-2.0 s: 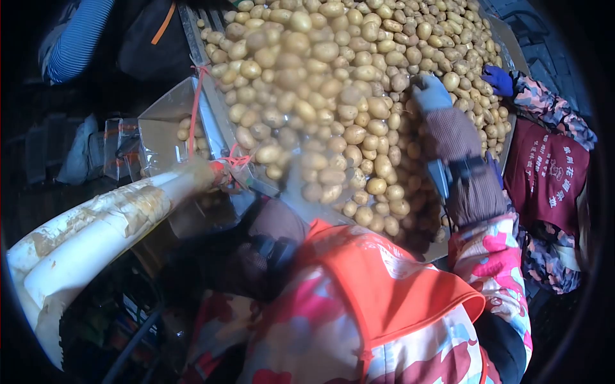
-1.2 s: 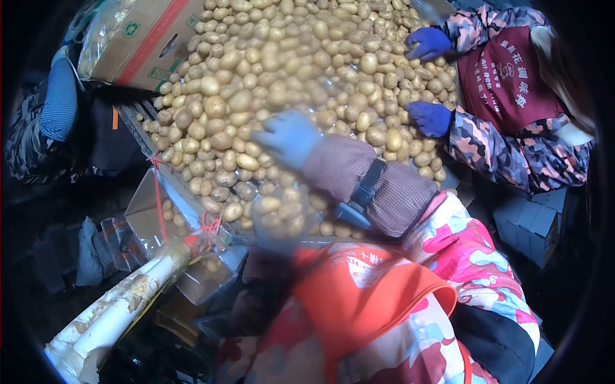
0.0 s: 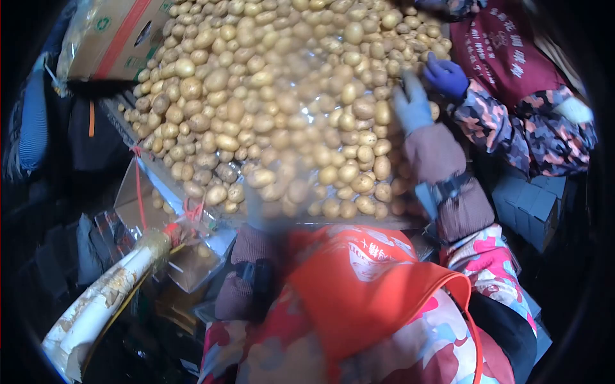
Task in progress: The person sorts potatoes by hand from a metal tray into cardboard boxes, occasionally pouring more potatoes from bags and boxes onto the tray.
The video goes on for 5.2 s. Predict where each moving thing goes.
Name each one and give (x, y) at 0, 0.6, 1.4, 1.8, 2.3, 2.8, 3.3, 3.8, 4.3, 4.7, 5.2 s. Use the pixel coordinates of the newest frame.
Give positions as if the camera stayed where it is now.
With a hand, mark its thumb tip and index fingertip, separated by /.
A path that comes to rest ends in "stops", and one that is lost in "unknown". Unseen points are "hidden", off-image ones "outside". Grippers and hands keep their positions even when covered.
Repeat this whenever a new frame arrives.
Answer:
handful of small potatoes: (279, 193) (246, 257) (248, 317) (242, 281) (188, 333) (180, 335) (111, 286) hidden hidden hidden hidden
oval yellow potato: hidden hidden (285, 211) (350, 237) (175, 311) hidden hidden hidden hidden hidden hidden
left hand: (297, 180)/(291, 166) (244, 245)/(245, 233) (240, 312)/(245, 316) (222, 287)/(227, 286) (184, 329)/(186, 329) (180, 335)/(179, 332) (119, 293)/(119, 284) (280, 239)/(297, 235) (290, 210)/(303, 212) (287, 209)/(298, 211) (290, 209)/(304, 212)
right hand: (393, 88)/(400, 70) (353, 116)/(348, 93) (289, 216)/(283, 203) (350, 236)/(342, 225) (172, 309)/(174, 309) (163, 292)/(166, 283) (296, 235)/(295, 220) (327, 241)/(330, 226) (417, 228)/(419, 217) (438, 192)/(440, 180) (429, 183)/(438, 175)

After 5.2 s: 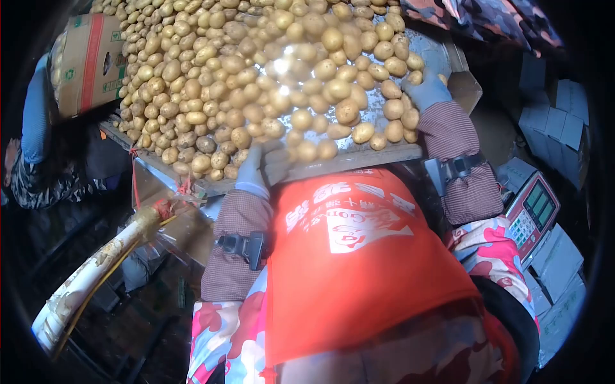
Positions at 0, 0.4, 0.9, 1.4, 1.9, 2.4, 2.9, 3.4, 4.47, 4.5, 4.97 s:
small oblong potato: hidden hidden (390, 90) (302, 171) (268, 172) (200, 247) hidden hidden hidden hidden hidden
large yellow potato: hidden hidden hidden (326, 93) (285, 132) hidden hidden hidden hidden hidden hidden
left hand: (257, 141)/(278, 142) (321, 130)/(346, 137) (322, 123)/(348, 127) (299, 154)/(307, 145) (252, 143)/(279, 125) (182, 232)/(189, 222) (196, 293)/(195, 291) (216, 191)/(237, 187) (230, 155)/(252, 153) (230, 155)/(252, 151) (238, 159)/(252, 150)
right hand: (410, 80)/(422, 71) (437, 99)/(439, 87) (387, 101)/(389, 86) (360, 100)/(344, 77) (309, 86)/(305, 67) (305, 145)/(289, 122) (311, 131)/(301, 114) (342, 118)/(334, 95) (311, 30)/(312, 13) (311, 34)/(312, 16) (322, 53)/(330, 46)

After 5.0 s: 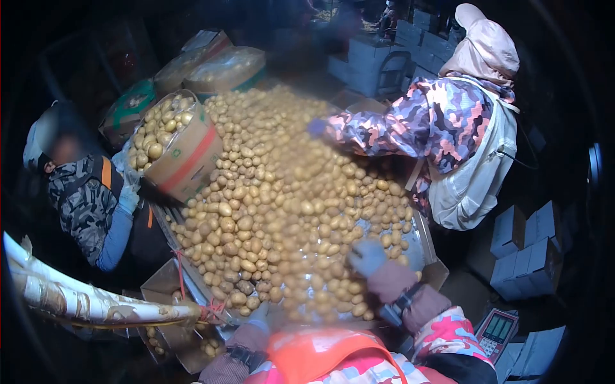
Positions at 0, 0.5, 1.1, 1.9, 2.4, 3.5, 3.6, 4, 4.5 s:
pair of small potatoes: hidden hidden hidden hidden hidden (382, 218) (362, 246) (307, 312) (288, 325)
left hand: (266, 306)/(278, 303) (271, 302)/(280, 300) (262, 298)/(279, 304) (259, 298)/(275, 305) (258, 298)/(275, 306) (272, 300)/(284, 301) (294, 304)/(306, 300) (310, 313)/(316, 303) (282, 311)/(296, 308)
right hand: (348, 254)/(353, 250) (312, 279)/(313, 267) (352, 296)/(360, 281) (354, 273)/(352, 258) (405, 242)/(407, 234) (378, 226)/(380, 215) (362, 251)/(361, 242) (352, 269)/(350, 271) (312, 276)/(310, 270)

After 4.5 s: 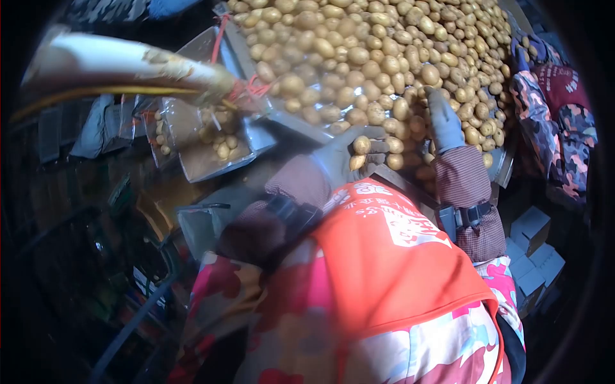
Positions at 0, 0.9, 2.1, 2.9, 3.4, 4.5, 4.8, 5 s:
left hand: (362, 127)/(379, 132) (172, 223)/(185, 223) (342, 102)/(347, 123) (367, 21)/(362, 16) outside (452, 48)/(449, 35) (451, 99)/(448, 84) (443, 128)/(450, 114)
right hand: (420, 104)/(413, 95) (388, 140)/(388, 114) (481, 125)/(489, 110) (443, 150)/(455, 134) (446, 160)/(454, 144) (449, 156)/(460, 138) stops

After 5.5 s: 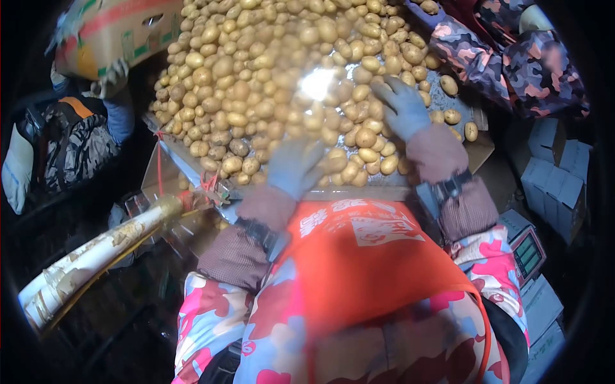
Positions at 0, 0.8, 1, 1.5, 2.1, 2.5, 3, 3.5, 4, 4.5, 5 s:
small yellow potato: hidden (314, 181) (286, 190) (281, 186) (281, 184) (281, 186) (371, 117) (367, 131) (361, 150) (370, 140) (378, 131)
round tan potato: hidden hidden hidden hidden hidden hidden hidden (356, 121) (369, 121) hidden hidden
left hand: (320, 165)/(322, 147) (331, 186)/(330, 167) (287, 170)/(295, 165) (274, 160)/(291, 164) (277, 159)/(287, 160) (278, 159)/(288, 163) (382, 120)/(366, 112) (367, 126)/(360, 111) (374, 111)/(378, 110) (389, 88)/(378, 66) (385, 97)/(392, 101)
right hand: (392, 103)/(382, 85) (354, 195)/(340, 170) (355, 188)/(340, 171) (381, 180)/(374, 163) (382, 176)/(376, 161) (382, 176)/(374, 161) (385, 178)/(381, 162) (385, 176)/(380, 159) (386, 178)/(380, 161) (383, 180)/(379, 160) (382, 178)/(377, 165)

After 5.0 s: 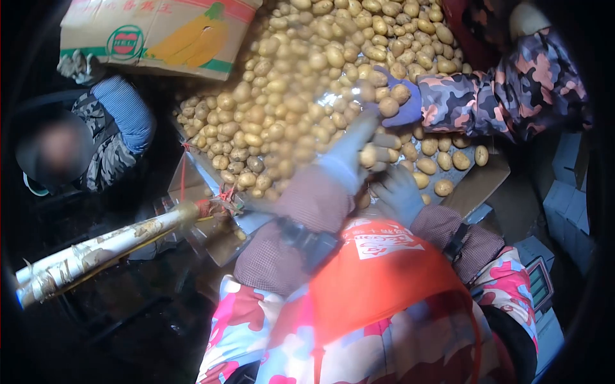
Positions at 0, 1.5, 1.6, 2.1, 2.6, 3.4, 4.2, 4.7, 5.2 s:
small yellow potato: (368, 156) (213, 252) (202, 254) hidden hidden hidden hidden hidden hidden
left hand: (372, 123)/(385, 126) (199, 245)/(210, 246) (197, 249)/(205, 248) (243, 228)/(249, 222) (292, 187)/(279, 170) (292, 185)/(277, 167) (291, 180)/(275, 163) stops
right hand: (382, 200)/(377, 187) (320, 207)/(315, 191) (317, 210)/(313, 192) (320, 212)/(313, 198) (343, 208)/(343, 189) (398, 170)/(396, 155) (343, 54)/(336, 41) (340, 67)/(339, 49) (335, 39)/(334, 25)

